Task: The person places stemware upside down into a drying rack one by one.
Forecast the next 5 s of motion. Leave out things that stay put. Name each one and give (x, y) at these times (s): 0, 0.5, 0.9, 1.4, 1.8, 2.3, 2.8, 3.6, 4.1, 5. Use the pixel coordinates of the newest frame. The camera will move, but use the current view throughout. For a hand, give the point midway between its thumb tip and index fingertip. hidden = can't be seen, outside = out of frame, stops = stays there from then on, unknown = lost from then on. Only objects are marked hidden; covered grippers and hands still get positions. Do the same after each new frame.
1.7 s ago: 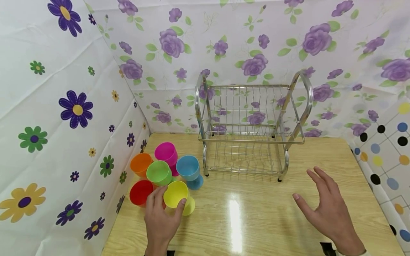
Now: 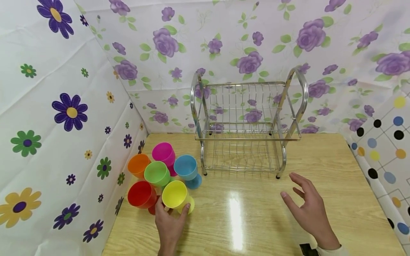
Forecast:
yellow plastic goblet: (177, 196) (179, 196) (183, 197) (194, 196) (205, 195) (220, 195) (234, 202) (238, 207) (240, 203) (235, 189)
left hand: (176, 197) (178, 197) (182, 195) (190, 193) (200, 192) (214, 195) (231, 201) (238, 206) (235, 201) (220, 191)
right hand: (281, 180) (280, 174) (276, 174) (273, 175) (266, 179) (255, 187) (247, 196) (243, 203) (245, 200) (253, 190)

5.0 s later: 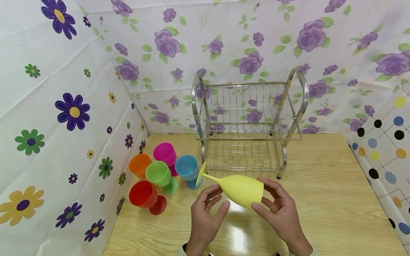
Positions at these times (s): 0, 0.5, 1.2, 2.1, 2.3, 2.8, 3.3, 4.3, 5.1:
yellow plastic goblet: (236, 188) (234, 189) (233, 188) (224, 176) (223, 171) (229, 146) (247, 116) (274, 104) (273, 109)
left hand: (221, 190) (225, 186) (225, 185) (217, 174) (216, 169) (224, 146) (240, 117) (269, 104) (269, 110)
right hand: (253, 189) (252, 189) (251, 187) (264, 172) (269, 170) (277, 163) (280, 157) stops

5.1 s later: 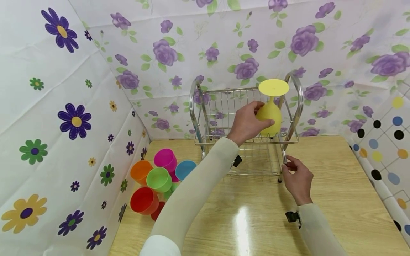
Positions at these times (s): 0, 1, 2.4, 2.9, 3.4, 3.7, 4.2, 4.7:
left hand: (265, 114) (243, 117) (171, 176) (140, 194) (135, 200) (141, 199) (144, 199) (145, 199)

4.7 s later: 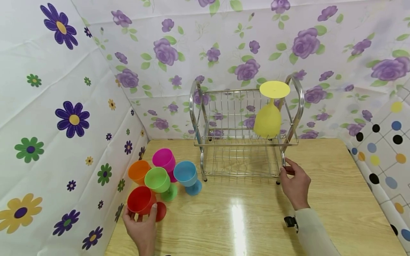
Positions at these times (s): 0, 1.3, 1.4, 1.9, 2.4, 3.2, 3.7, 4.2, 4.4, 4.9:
red plastic goblet: (143, 202) (167, 201) (171, 200) (192, 198) (222, 201) (239, 211) (240, 211) (238, 205) (238, 203) (236, 201)
left hand: (142, 199) (166, 198) (171, 197) (191, 194) (221, 198) (242, 210) (242, 209) (225, 202) (221, 203) (220, 199)
right hand: (280, 161) (275, 169) (273, 170) (263, 179) (253, 191) (242, 208) (243, 208) (247, 203) (248, 202) (249, 200)

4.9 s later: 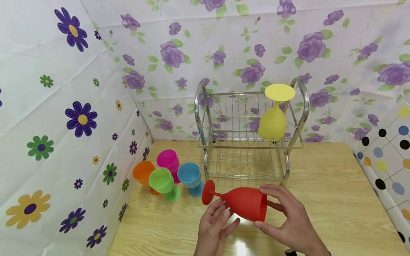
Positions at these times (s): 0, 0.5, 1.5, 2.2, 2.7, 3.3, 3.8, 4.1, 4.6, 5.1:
red plastic goblet: (241, 202) (238, 200) (230, 191) (228, 168) (229, 145) (231, 118) (232, 113) (236, 113) (242, 116) (244, 118)
left hand: (224, 200) (228, 195) (220, 187) (217, 163) (221, 142) (225, 115) (228, 110) (232, 110) (239, 113) (240, 115)
right hand: (253, 202) (253, 203) (261, 188) (279, 172) (283, 167) stops

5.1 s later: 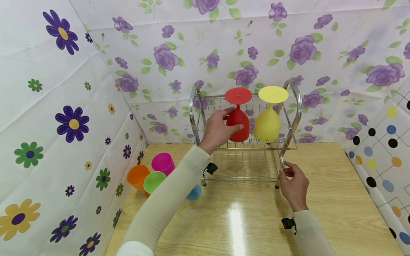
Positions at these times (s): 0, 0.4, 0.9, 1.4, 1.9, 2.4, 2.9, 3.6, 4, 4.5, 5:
blue plastic goblet: (195, 193) (195, 193) (195, 193) (195, 193) (195, 193) (195, 193) (195, 193) (186, 180) (186, 180) (189, 183) (191, 184)
left hand: (235, 117) (234, 116) (224, 117) (206, 137) (191, 161) (181, 177) (178, 183) (182, 179) (183, 179) (185, 181) (188, 182)

